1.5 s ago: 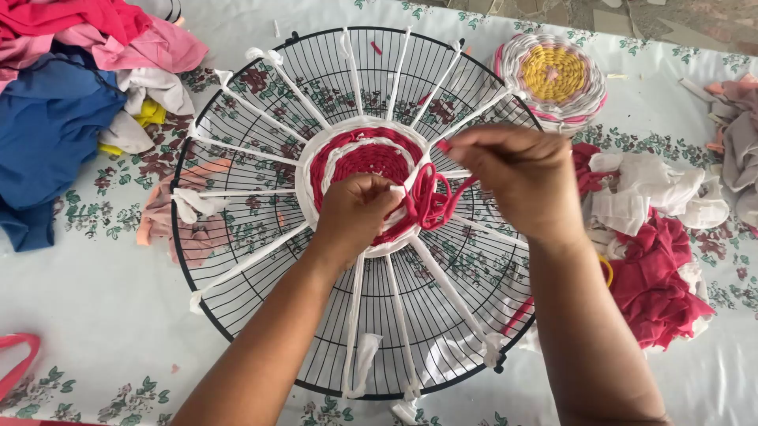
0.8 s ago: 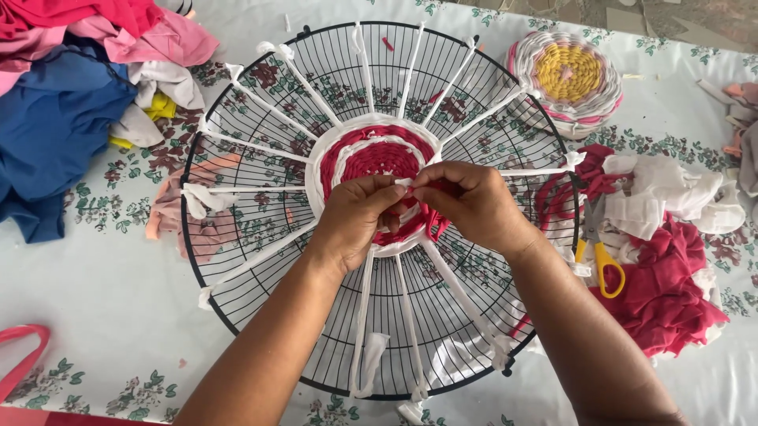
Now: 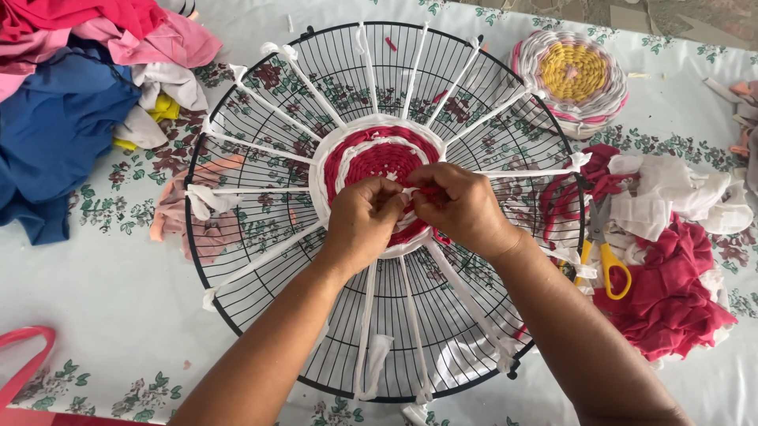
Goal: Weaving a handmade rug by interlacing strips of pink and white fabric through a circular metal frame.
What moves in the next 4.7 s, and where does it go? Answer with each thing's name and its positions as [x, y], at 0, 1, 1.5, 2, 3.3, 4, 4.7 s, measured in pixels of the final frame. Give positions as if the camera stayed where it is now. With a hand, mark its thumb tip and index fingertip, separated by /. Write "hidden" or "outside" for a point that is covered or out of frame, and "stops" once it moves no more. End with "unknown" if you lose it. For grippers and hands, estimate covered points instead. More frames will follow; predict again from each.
dark pink fabric strip: [429, 199] [412, 217] [406, 219] [414, 208] [404, 197] [419, 185] [412, 187]
white fabric weaving strip: [407, 193] [415, 202] [417, 213] [418, 208] [445, 166] stops
left hand: [401, 200]/[403, 197] [394, 189]/[402, 191] [404, 226]/[403, 222] [395, 216]/[386, 178] [373, 217]/[371, 218] [401, 190]/[406, 192] [401, 192]/[403, 195]
right hand: [415, 199]/[416, 185] [421, 203]/[416, 197] [423, 208]/[414, 204] [426, 209]/[416, 206] [452, 173]/[448, 170] [445, 179]/[440, 184] [442, 189]/[439, 194]

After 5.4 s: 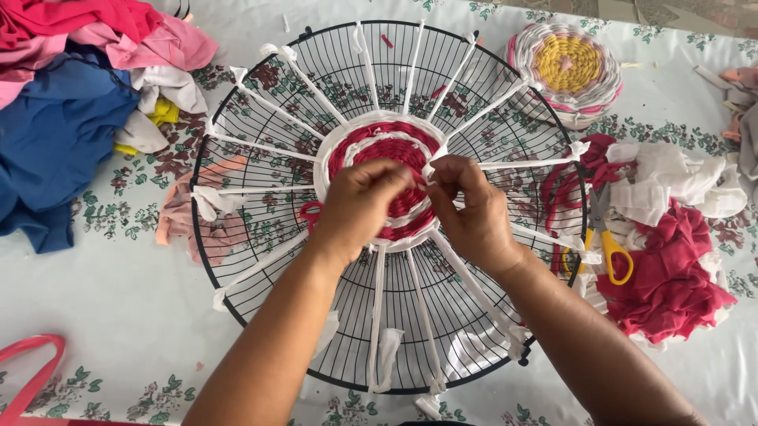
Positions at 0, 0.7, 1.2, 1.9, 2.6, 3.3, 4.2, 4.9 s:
dark pink fabric strip: [397, 208] [390, 244] [391, 240] [399, 245] [402, 254] [328, 226] [396, 264] [393, 263]
white fabric weaving strip: [432, 166] [424, 176] [419, 176] [418, 196] [419, 205] [415, 212] [426, 219] [425, 218]
left hand: [406, 176]/[415, 182] [406, 192]/[408, 197] [392, 200]/[390, 197] [409, 212]/[402, 199] [408, 227]/[409, 224] [406, 230]/[410, 231] [411, 238]/[411, 223] [424, 222]/[423, 214]
right hand: [431, 187]/[437, 165] [422, 189]/[424, 170] [415, 195]/[421, 171] [424, 202]/[410, 190] [433, 199]/[420, 192] [415, 203]/[415, 203] [437, 213]/[430, 208] [433, 204]/[427, 202]

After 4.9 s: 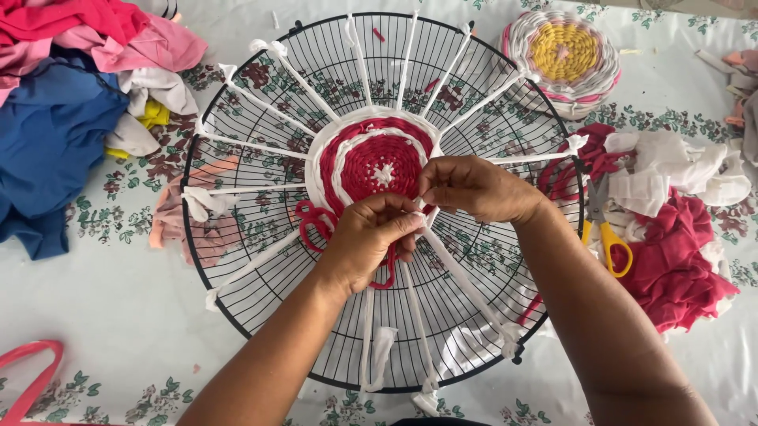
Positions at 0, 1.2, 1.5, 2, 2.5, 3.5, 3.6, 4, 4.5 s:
white fabric weaving strip: [420, 213] [413, 217] [406, 212] [408, 207] [412, 204] [406, 209] [405, 209] [417, 200] [411, 199]
left hand: [419, 217]/[418, 209] [400, 234]/[406, 221] [399, 227]/[404, 208] [399, 228]/[399, 199] [399, 230]/[402, 202] [401, 218]/[398, 205] [400, 219]/[397, 206] [390, 224]/[384, 201] [378, 222]/[372, 197]
right hand: [428, 199]/[422, 197] [417, 207]/[411, 206] [410, 228]/[418, 216] [415, 211]/[417, 209] [425, 207]/[422, 210] [424, 202]/[419, 196] [424, 200]/[420, 197] [436, 192]/[432, 188] [431, 193]/[425, 188]

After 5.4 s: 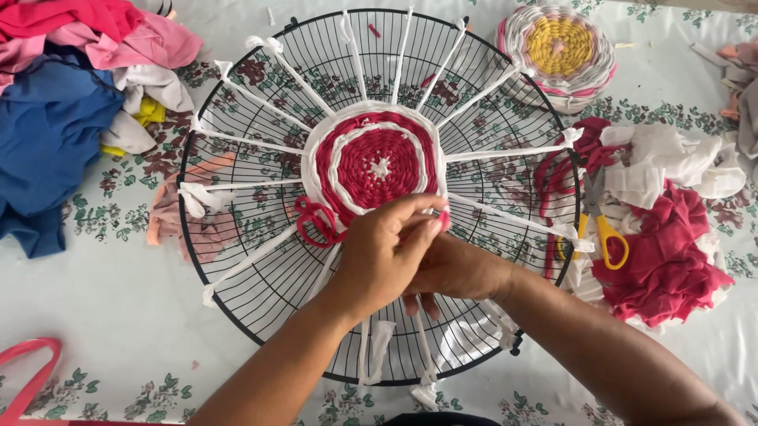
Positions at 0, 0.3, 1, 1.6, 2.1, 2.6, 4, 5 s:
dark pink fabric strip: [326, 225] [437, 213] [427, 244] [388, 242] [399, 196] [436, 225] [477, 272] [456, 166]
white fabric weaving strip: [441, 198] [433, 184] [453, 198] [441, 204] stops
left hand: [437, 224]/[450, 202] [417, 203]/[431, 176] [420, 244]/[437, 219] [312, 231]/[320, 215] [377, 189]/[390, 185] [428, 253]/[461, 239] [463, 235]/[449, 246] [442, 190]/[439, 203]
right hand: [401, 288]/[385, 274] [465, 213]/[450, 226] [465, 180]/[456, 176] [451, 192]/[444, 188] [455, 190]/[443, 190] [455, 195]/[441, 191] [462, 192]/[438, 189] [458, 187]/[456, 196]

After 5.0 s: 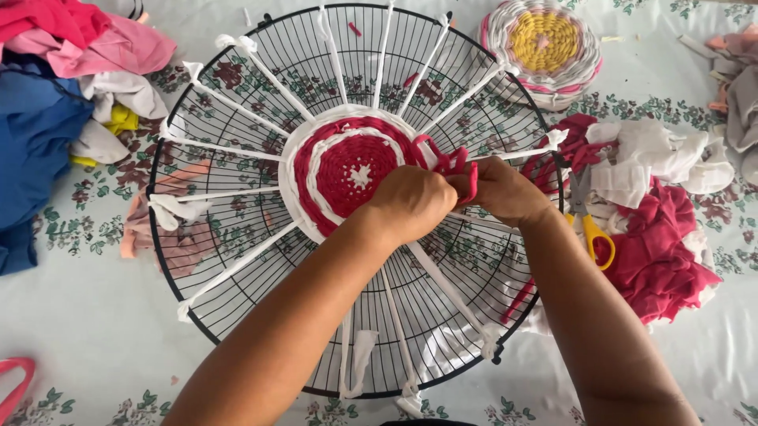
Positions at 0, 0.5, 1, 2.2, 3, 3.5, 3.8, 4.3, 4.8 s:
dark pink fabric strip: [448, 163] [443, 175] [438, 198] [364, 259] [313, 256] stops
white fabric weaving strip: [432, 198] [431, 196] [426, 205] [430, 205] [422, 212] [424, 212] [422, 218] [422, 222] [414, 235]
left hand: [434, 188]/[432, 201] [426, 213]/[427, 232] [414, 254]/[413, 253] [384, 211]/[367, 213] [393, 253]/[390, 261] [395, 259]/[396, 267] [397, 260]/[394, 271] [397, 262]/[395, 276] [390, 263]/[390, 271]
right hand: [450, 184]/[449, 194] [439, 201]/[437, 201] [463, 149]/[437, 194] [443, 191]/[433, 185] [444, 204]/[431, 188] [451, 202]/[442, 192] [432, 200]/[424, 199] [438, 203]/[430, 206] [415, 252]/[410, 230]

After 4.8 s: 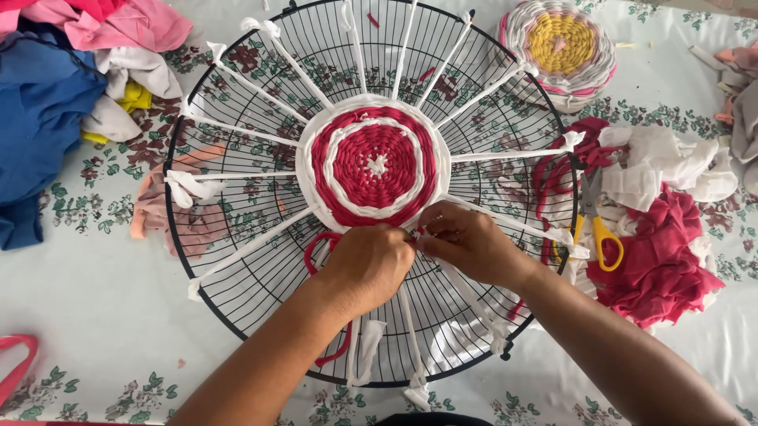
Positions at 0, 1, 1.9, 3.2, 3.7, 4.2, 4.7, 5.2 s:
dark pink fabric strip: [320, 248] [364, 254] [374, 256] [461, 235] [464, 270] [418, 247] [414, 247] [308, 205]
left hand: [397, 257]/[397, 265] [349, 290]/[353, 273] [375, 292]/[401, 270] [456, 215]/[462, 213] [448, 265]/[451, 262] [395, 267]/[406, 273] [381, 282]/[377, 288] [212, 147]/[213, 134]
right hand: [424, 246]/[419, 225] [426, 240]/[425, 234] [427, 241]/[426, 234] [440, 222]/[422, 207] [430, 240]/[425, 230] [427, 240]/[425, 234] stops

